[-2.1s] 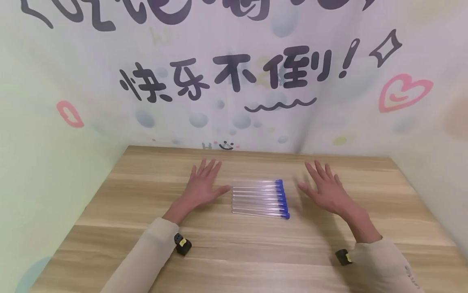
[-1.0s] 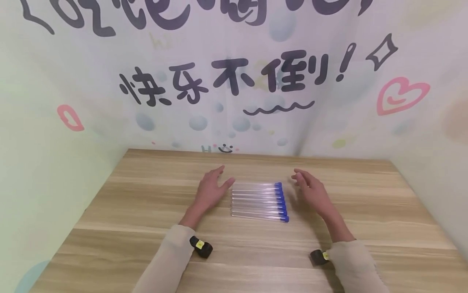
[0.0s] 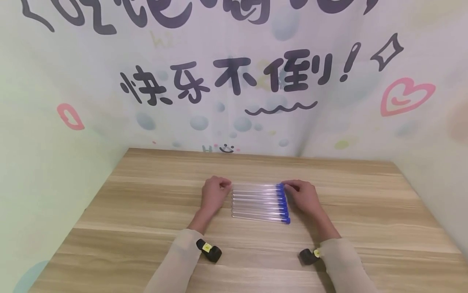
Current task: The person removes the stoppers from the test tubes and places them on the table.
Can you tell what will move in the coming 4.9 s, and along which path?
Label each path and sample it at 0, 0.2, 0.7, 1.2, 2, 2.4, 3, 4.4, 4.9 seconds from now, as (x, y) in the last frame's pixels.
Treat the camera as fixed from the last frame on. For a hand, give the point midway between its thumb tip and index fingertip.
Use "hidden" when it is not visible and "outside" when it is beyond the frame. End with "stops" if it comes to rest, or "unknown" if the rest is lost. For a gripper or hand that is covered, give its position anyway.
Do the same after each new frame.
clear test tube: (256, 186) (256, 186) (256, 185) (256, 184) (256, 175) stops
blue stopper: (280, 186) (280, 186) (280, 185) (280, 184) (280, 175) stops
left hand: (230, 184) (231, 184) (232, 185) (232, 183) (234, 174) stops
right hand: (284, 184) (284, 184) (283, 184) (284, 183) (281, 175) stops

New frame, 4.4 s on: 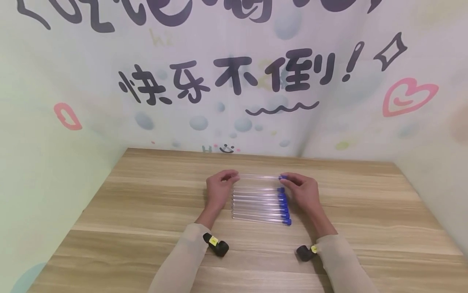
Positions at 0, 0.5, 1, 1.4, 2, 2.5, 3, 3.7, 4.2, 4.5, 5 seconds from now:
right hand: (280, 178) (281, 177) (289, 175) stops

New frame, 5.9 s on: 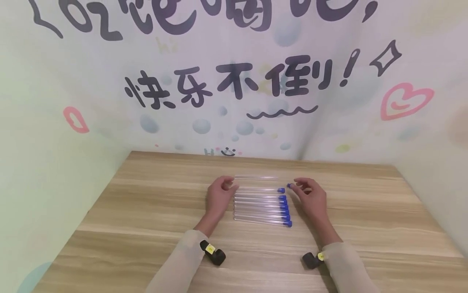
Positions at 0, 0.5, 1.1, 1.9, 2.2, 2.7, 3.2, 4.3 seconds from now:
right hand: (292, 182) (290, 184) (290, 179) (291, 180) (286, 186) (283, 190) (283, 191) (281, 186)

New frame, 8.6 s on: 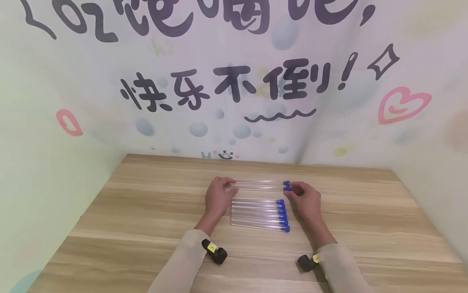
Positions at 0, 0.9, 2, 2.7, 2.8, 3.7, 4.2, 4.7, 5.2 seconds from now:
left hand: (236, 185) (233, 195) (234, 195) (235, 192) (236, 192) (239, 196) (236, 192) stops
right hand: (287, 188) (282, 197) (281, 201) (281, 197) (281, 197) (283, 195) (280, 198) stops

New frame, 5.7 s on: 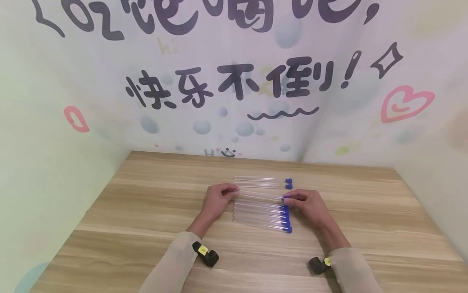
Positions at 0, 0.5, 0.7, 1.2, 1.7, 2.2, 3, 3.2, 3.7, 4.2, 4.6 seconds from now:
right hand: (284, 199) (288, 195) (289, 195) (288, 194) (289, 194) (289, 194) (290, 193) (289, 193) (290, 190) (291, 193) (288, 200)

